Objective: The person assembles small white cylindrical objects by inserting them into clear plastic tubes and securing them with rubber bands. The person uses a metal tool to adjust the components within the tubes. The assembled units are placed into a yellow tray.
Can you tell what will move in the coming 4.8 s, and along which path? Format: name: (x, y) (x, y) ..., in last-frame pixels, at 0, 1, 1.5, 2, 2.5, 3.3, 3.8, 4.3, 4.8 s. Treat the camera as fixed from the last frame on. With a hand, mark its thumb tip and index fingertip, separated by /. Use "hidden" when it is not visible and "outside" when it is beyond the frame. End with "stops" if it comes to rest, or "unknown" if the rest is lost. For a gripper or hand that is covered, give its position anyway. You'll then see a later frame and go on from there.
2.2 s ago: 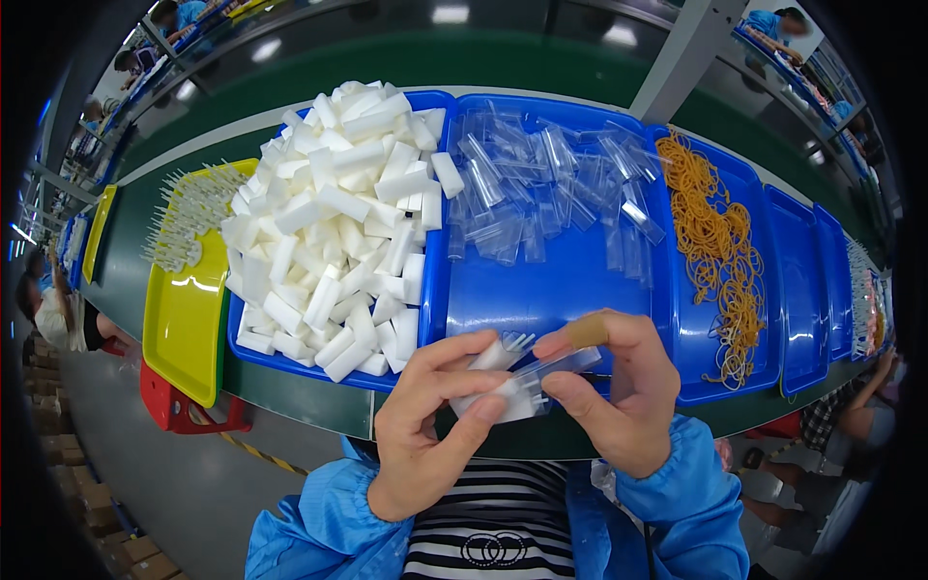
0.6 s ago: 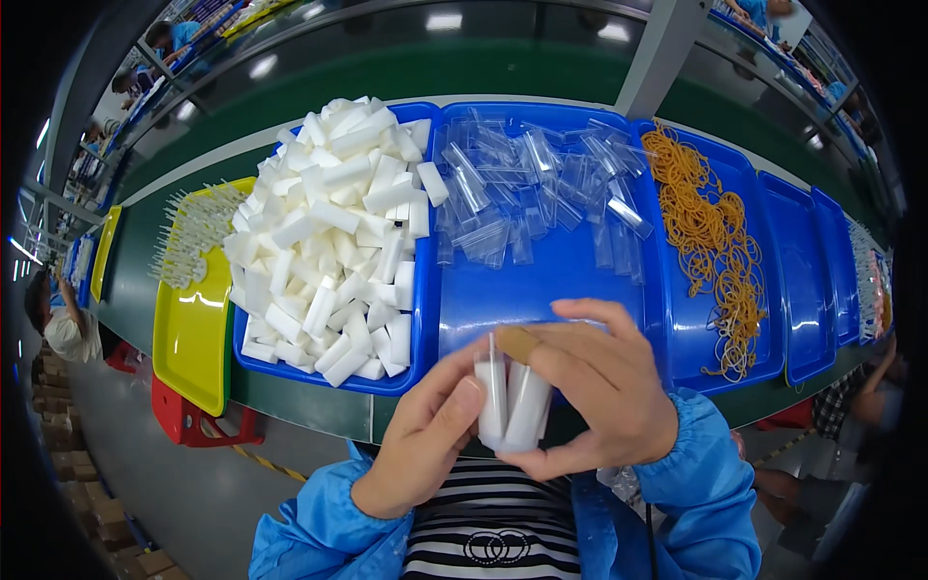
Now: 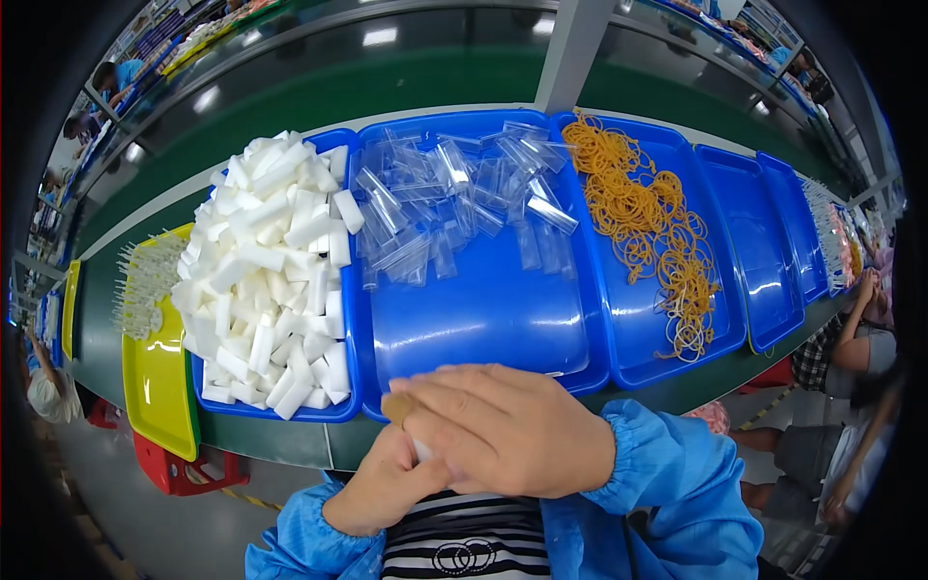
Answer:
white foam cylinder assembly: (426, 447) (399, 426) (396, 430) (344, 426) (294, 426) (399, 446) (440, 445) (430, 418) (464, 451)
orange rubber band: hidden hidden (698, 248) hidden hidden (446, 510) (421, 455) (434, 439) (463, 448)
left hand: (460, 461)/(457, 399) (475, 442)/(436, 406) (468, 430)/(431, 410) (413, 424)/(379, 408) (315, 422)/(324, 410) (434, 487)/(426, 445) (477, 430)/(391, 330) (488, 453)/(442, 338) (458, 488)/(422, 407)
right hand: (446, 464)/(404, 403) (660, 272)/(668, 261) (691, 249)/(694, 243) (493, 421)/(453, 389) (488, 529)/(482, 485) (498, 569)/(495, 545) (455, 493)/(419, 394) (463, 465)/(430, 379) (494, 478)/(461, 394)

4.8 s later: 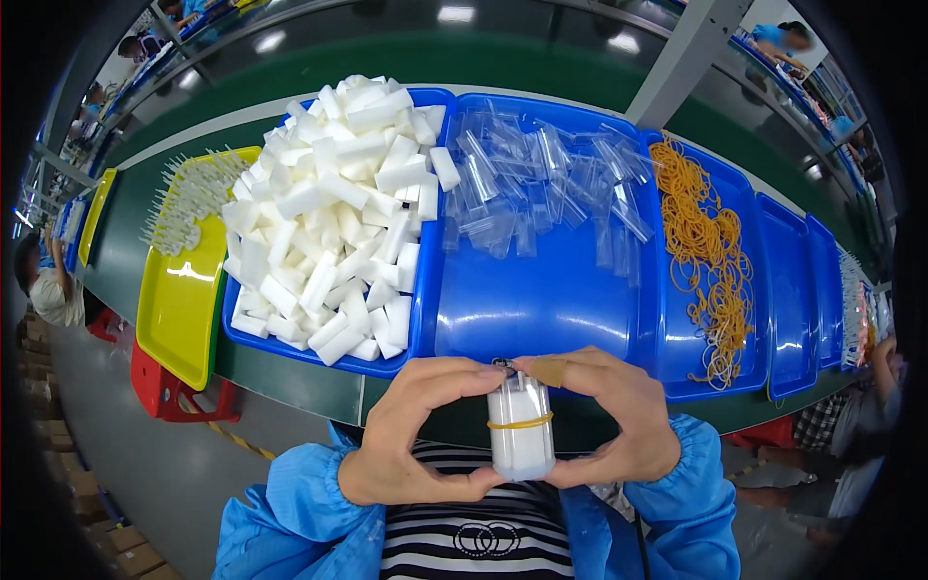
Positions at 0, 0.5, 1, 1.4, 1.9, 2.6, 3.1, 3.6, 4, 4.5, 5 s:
white foam cylinder assembly: (521, 426) (521, 398) (510, 411) (521, 405) (505, 418) (505, 391) (477, 375) (466, 388) (466, 389) (463, 386) (464, 379)
orange rubber band: (521, 423) (525, 397) (517, 414) (534, 403) (513, 423) (504, 406) (481, 387) (472, 400) (470, 404) (468, 403) (476, 394)
metal tweezers: hidden hidden hidden hidden hidden hidden (531, 344) (613, 292) (590, 320) (591, 319) (615, 321)
left hand: (500, 464)/(496, 374) (503, 454)/(501, 350) (497, 447)/(496, 370) (506, 451)/(494, 351) (498, 450)/(498, 373) (519, 437)/(496, 351) (490, 413)/(479, 337) (502, 426)/(490, 347) (506, 426)/(494, 352) (500, 421)/(491, 351) (502, 421)/(487, 339)
right hand: (538, 460)/(536, 368) (539, 446)/(546, 348) (535, 452)/(536, 366) (536, 453)/(557, 343) (529, 448)/(535, 370) (537, 417)/(546, 349) (564, 360)/(561, 342) (629, 285)/(621, 264) (595, 326)/(583, 301) (576, 338)/(576, 302) (604, 334)/(612, 296)

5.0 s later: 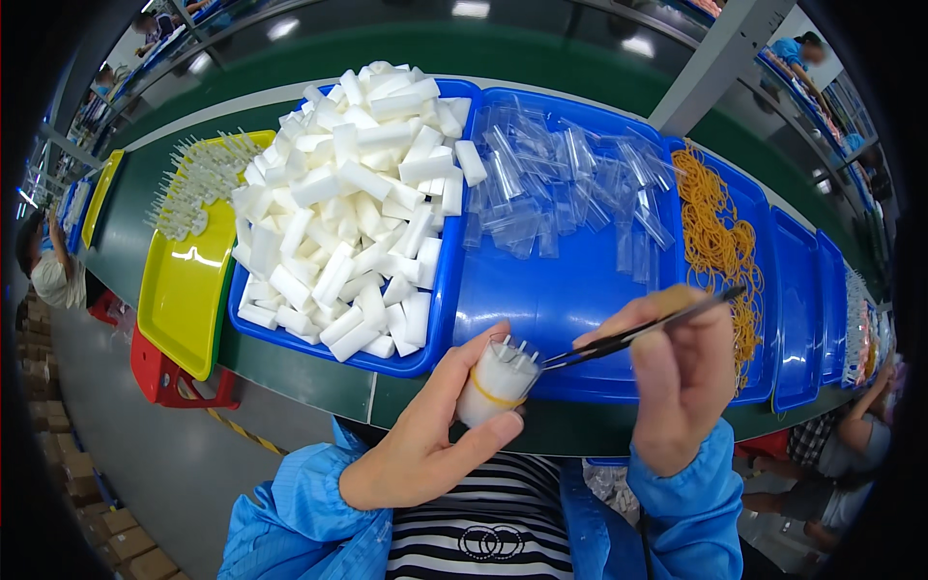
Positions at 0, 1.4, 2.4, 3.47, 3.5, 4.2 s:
white foam cylinder assembly: (497, 386) (504, 390) (783, 244) (792, 245) stops
metal tweezers: (641, 329) (548, 330) (577, 341) hidden hidden hidden
left hand: (520, 424)/(506, 340) (521, 428)/(503, 334) (468, 404)/(460, 332) (210, 271)/(206, 261) (209, 260)/(205, 250) (212, 290)/(199, 275)
right hand: (631, 342)/(640, 304) (573, 343)/(568, 321) (790, 232)/(804, 233) (394, 265)/(370, 247) (396, 264)/(374, 246) (397, 269)/(378, 241)

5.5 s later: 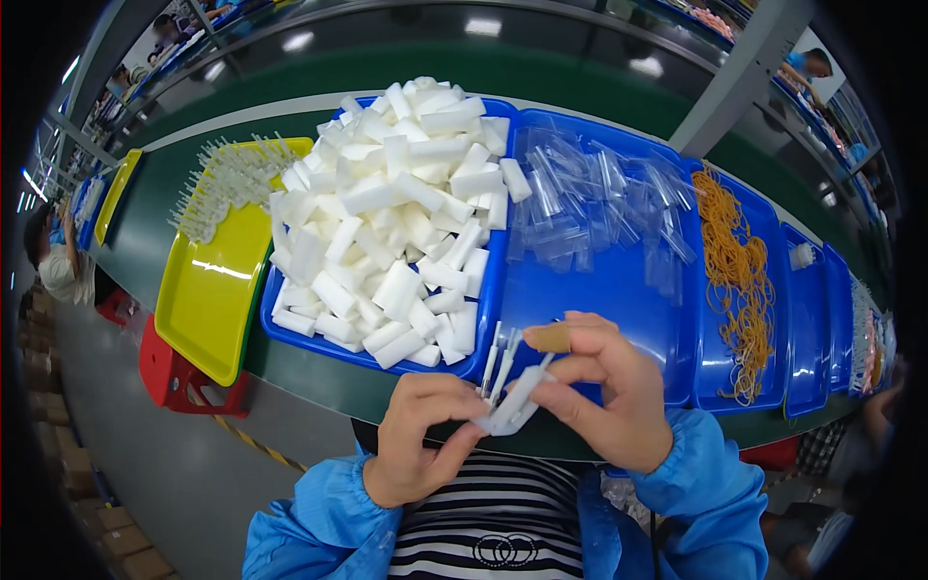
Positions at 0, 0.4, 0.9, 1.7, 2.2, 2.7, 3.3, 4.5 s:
white pronged plastic holder: (503, 394) (393, 372) (426, 379) (458, 398) (437, 359) (460, 369) (450, 374) (412, 343)
white foam piece: (519, 397) (404, 371) (439, 372) hidden hidden hidden hidden hidden
white foam piece: hidden hidden (453, 279) (461, 390) hidden hidden hidden hidden
white foam piece: hidden hidden hidden hidden hidden (474, 321) (463, 380) hidden
left hand: (482, 422)/(485, 405) (403, 403)/(382, 402) (422, 418)/(428, 407) (453, 431)/(434, 418) (441, 404)/(444, 394) (452, 428)/(471, 413) (441, 409)/(438, 401) (407, 402)/(416, 379)
right hand: (538, 399)/(545, 349) (462, 313)/(432, 283) (458, 271)/(453, 242) (471, 388)/(471, 350) (463, 281)/(455, 265) (488, 310)/(482, 278) (490, 366)/(480, 361) (457, 292)/(441, 251)

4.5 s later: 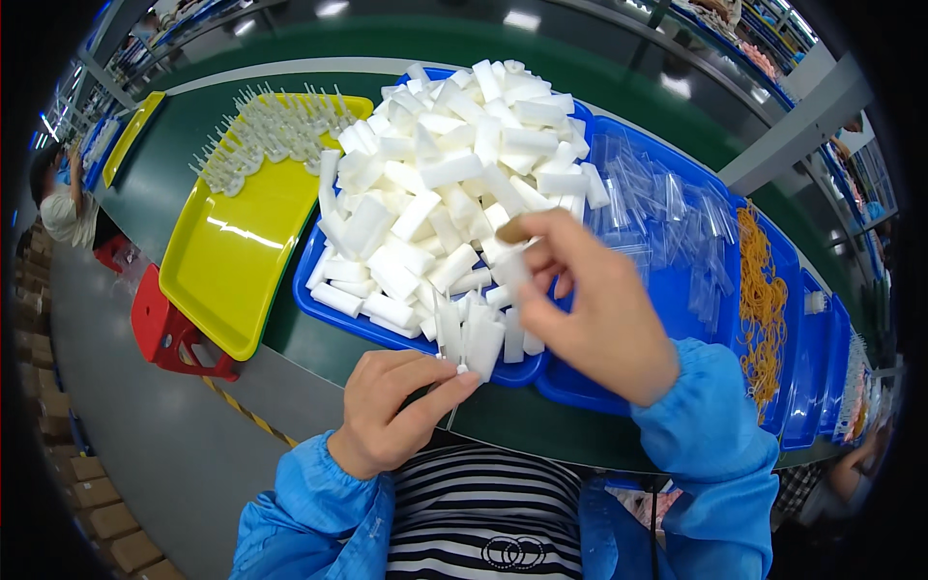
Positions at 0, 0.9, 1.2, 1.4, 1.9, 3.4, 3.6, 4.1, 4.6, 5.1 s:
white pronged plastic holder: (467, 338) (531, 372) (495, 371) (382, 335) (476, 381) (595, 380) (604, 381) (587, 380) (587, 382) (593, 390)
white foam piece: (515, 275) (547, 391) hidden hidden hidden hidden hidden hidden hidden hidden
left hand: (450, 398)/(472, 378) (508, 416)/(522, 408) (472, 410)/(471, 399) (387, 380)/(384, 374) (456, 435)/(484, 418) (580, 411)/(600, 370) (586, 407)/(604, 368) (577, 414)/(593, 369) (576, 407)/(590, 367) (577, 402)/(590, 372)
right hand: (529, 291)/(518, 246) (557, 392)/(566, 366) (543, 349)/(540, 314) (498, 345)/(470, 318) (543, 294)/(542, 243) (679, 341)/(685, 318) (665, 308)/(654, 287) (640, 326)/(646, 294) (655, 383)/(682, 333) (665, 382)/(678, 338)

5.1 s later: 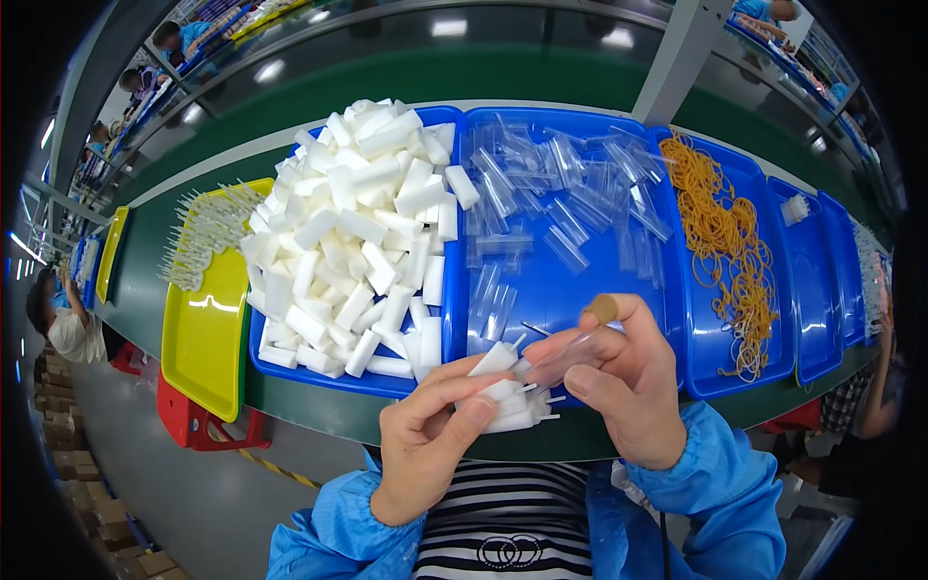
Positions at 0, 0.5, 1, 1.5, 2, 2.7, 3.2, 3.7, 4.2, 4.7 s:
white pronged plastic holder: (505, 391) (497, 388) (493, 390) (509, 381) (513, 398) (513, 393) (507, 377) (497, 379) (494, 380) (487, 381)
clear plastic sleeve: (563, 361) (560, 378) (546, 370) (572, 352) (532, 408) (521, 407) hidden hidden hidden hidden
clear plastic sleeve: hidden hidden hidden hidden hidden hidden hidden (582, 357) (575, 340) (553, 378)
left hand: (487, 407)/(498, 373) (488, 404)/(495, 369) (490, 410)/(493, 373) (474, 413)/(476, 370) (496, 443)/(473, 407) (506, 442)/(498, 381) (499, 421)/(493, 375) (494, 421)/(488, 380) (489, 419)/(481, 382) (485, 417)/(477, 380)
right hand: (573, 370)/(585, 315) (554, 402)/(578, 341) (542, 396)/(561, 341) (574, 362)/(585, 315) (538, 418)/(548, 368) (544, 431)/(546, 396) (572, 267)/(572, 247) (562, 364)/(588, 310) (549, 351)/(575, 318) (528, 399)/(560, 353)

